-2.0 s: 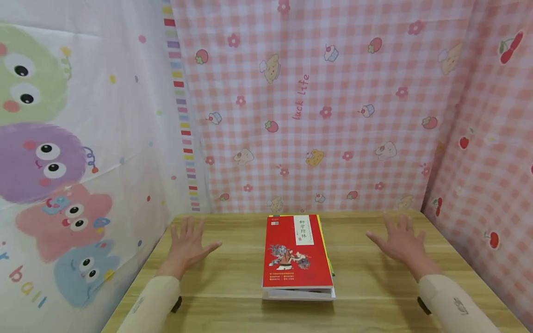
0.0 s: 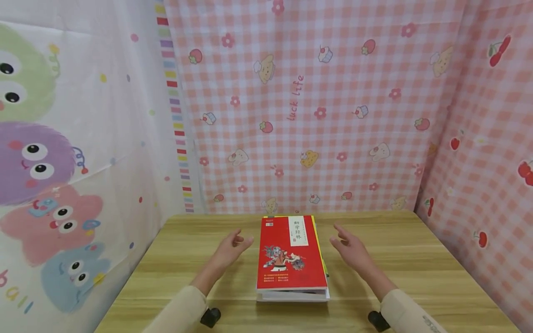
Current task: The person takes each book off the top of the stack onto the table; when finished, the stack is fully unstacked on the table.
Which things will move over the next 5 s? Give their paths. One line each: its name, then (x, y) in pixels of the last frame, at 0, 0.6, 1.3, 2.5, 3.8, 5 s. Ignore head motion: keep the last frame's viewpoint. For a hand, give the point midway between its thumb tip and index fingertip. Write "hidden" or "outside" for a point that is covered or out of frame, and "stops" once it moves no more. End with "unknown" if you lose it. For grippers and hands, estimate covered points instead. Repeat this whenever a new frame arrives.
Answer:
red book: (291, 252) (291, 252) (291, 252) (287, 251) (263, 255) (198, 232)
left hand: (247, 231) (258, 244) (266, 251) (262, 251) (235, 251) (177, 236)
right hand: (328, 228) (321, 236) (317, 241) (314, 248) stops

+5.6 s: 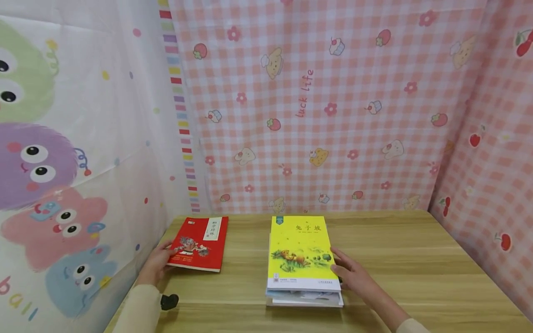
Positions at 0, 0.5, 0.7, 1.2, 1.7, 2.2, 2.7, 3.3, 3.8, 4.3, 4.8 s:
red book: (201, 242) (194, 253) stops
yellow book: (302, 252) (302, 252) (302, 252) (302, 252) (302, 252) (302, 252) (302, 252) (297, 252) (297, 253) (288, 254) (280, 254)
left hand: (178, 240) (180, 238) (185, 236) (203, 231) (226, 233) (251, 244) (267, 251) (270, 256) (269, 259) (260, 257) (251, 256)

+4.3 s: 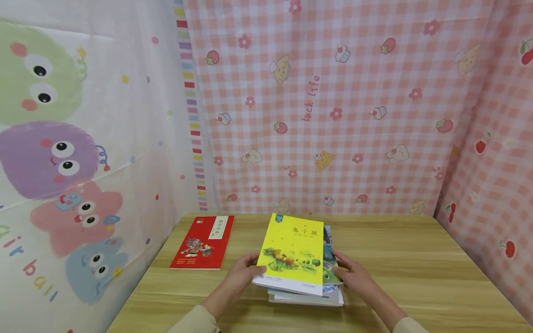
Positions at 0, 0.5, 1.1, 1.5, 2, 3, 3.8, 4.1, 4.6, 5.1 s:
yellow book: (291, 253) (284, 252) (259, 235) (238, 225) (244, 230) (242, 240) (248, 241) stops
left hand: (264, 255) (255, 253) (234, 241) (215, 232) (223, 235) (220, 244) (225, 243) (221, 241) (221, 233) (229, 229)

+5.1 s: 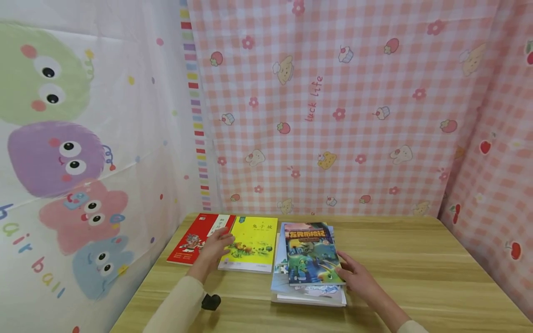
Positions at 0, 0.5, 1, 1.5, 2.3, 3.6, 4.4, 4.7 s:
dark green comic book: (311, 253) (312, 253) (307, 253) (300, 256) (300, 256) (266, 257) (236, 257) (212, 267)
left hand: (232, 229) (251, 235) (265, 243) (273, 250) (277, 257) (242, 255) (210, 260) (188, 270)

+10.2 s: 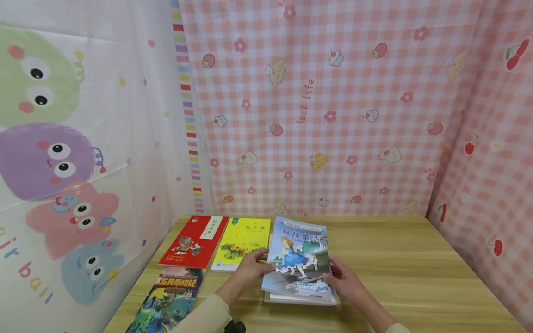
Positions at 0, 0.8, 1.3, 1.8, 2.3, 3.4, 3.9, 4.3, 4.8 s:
light blue fairy tale book: (297, 257) (287, 263) (278, 259) (260, 256) (239, 266) hidden hidden hidden (231, 302)
left hand: (272, 253) (260, 255) (251, 250) (233, 250) (213, 262) unknown

